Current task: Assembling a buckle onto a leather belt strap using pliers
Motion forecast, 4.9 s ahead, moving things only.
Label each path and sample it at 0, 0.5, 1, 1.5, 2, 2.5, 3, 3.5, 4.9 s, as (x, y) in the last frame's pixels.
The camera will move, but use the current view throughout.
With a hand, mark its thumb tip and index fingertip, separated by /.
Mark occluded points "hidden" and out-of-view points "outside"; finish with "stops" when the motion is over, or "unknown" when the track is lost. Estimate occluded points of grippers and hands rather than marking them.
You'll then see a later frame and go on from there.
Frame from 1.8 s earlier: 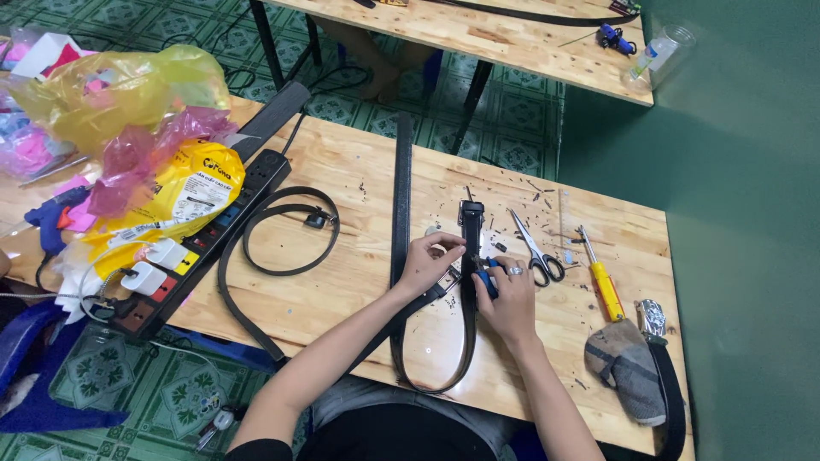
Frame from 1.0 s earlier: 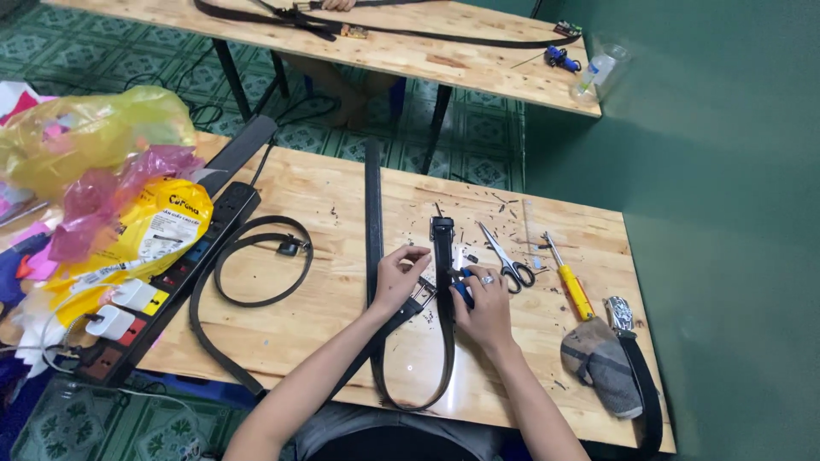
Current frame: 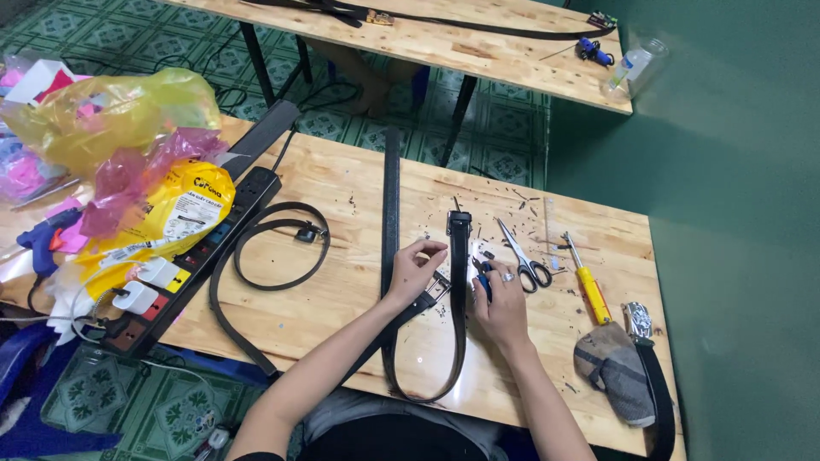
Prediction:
blue-handled pliers: (483, 274) (483, 276) (478, 278) (480, 283) (478, 285) stops
left hand: (447, 250)/(447, 245) (456, 258)/(458, 250) (462, 265)/(462, 257) (463, 270)/(462, 257) (464, 269)/(463, 255) (460, 268)/(462, 247) (449, 255)/(448, 242) (450, 257)/(456, 253) (449, 254)/(455, 252)
right hand: (475, 278)/(485, 283) (472, 279)/(484, 282) (469, 281)/(481, 284) (470, 283)/(481, 290) (472, 287)/(483, 298) stops

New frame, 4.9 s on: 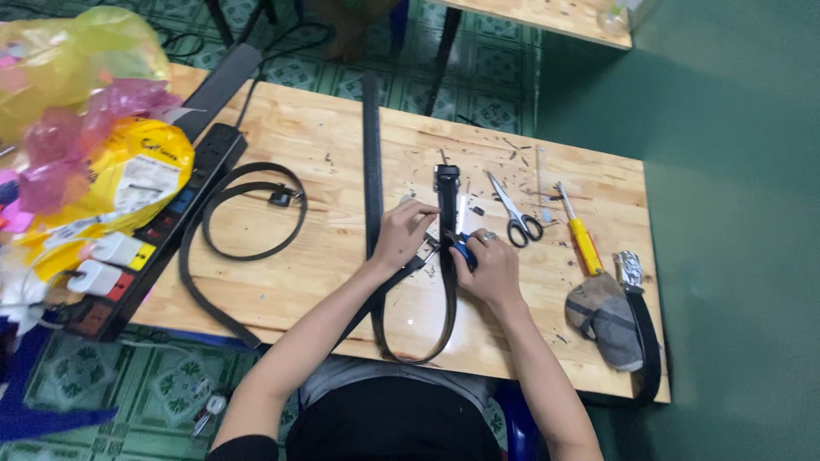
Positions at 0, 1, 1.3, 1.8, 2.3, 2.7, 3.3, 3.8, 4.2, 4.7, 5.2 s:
left hand: (434, 213)/(440, 211) (449, 228)/(448, 215) (449, 229)/(448, 219) (450, 229)/(450, 214) (446, 227)/(447, 214) (444, 221)/(446, 214) (448, 228)/(447, 214) (449, 229)/(448, 216) (449, 229)/(447, 216) (448, 230)/(446, 212) (443, 219)/(445, 211)

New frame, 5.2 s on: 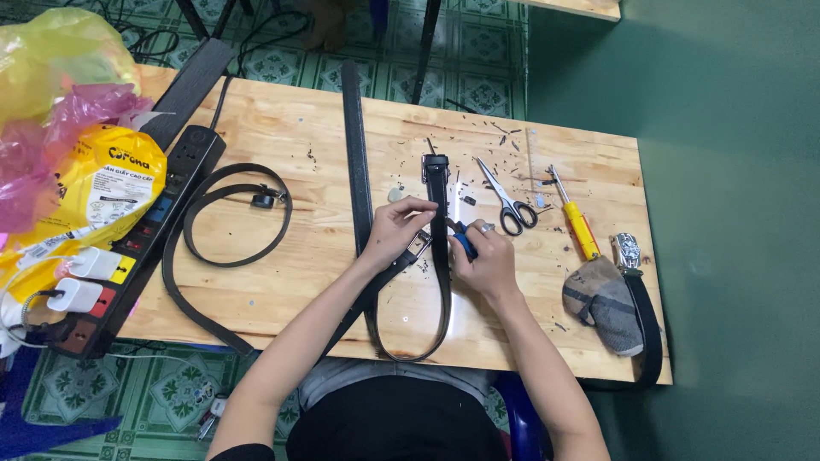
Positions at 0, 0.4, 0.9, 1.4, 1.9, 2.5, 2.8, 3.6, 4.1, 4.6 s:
small metal buckle piece: (436, 211) (435, 211) (438, 218) (442, 225) (434, 223) (433, 230) (434, 228) (438, 224) stops
left hand: (433, 213)/(435, 204) (431, 213)/(433, 203) (426, 210)/(430, 202) (439, 227)/(433, 202) (431, 225)/(429, 199) (428, 227)/(431, 200) (420, 218)/(420, 191) (437, 226)/(428, 195) stops

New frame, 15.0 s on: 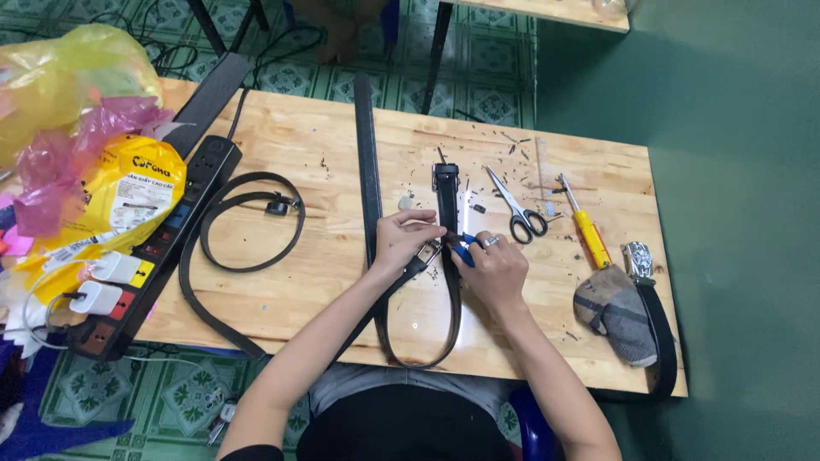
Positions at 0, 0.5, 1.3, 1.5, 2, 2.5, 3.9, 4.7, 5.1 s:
small metal buckle piece: (447, 233) (448, 233) (446, 232) (446, 230) (447, 232) (447, 235) (439, 215) (441, 221) (446, 221)
left hand: (445, 233)/(432, 213) (447, 236)/(436, 214) (445, 234)/(434, 211) (443, 232)/(434, 210) (444, 233)/(437, 209) (447, 236)/(440, 212) (435, 217)/(436, 204) (440, 221)/(440, 209) (445, 225)/(443, 208)

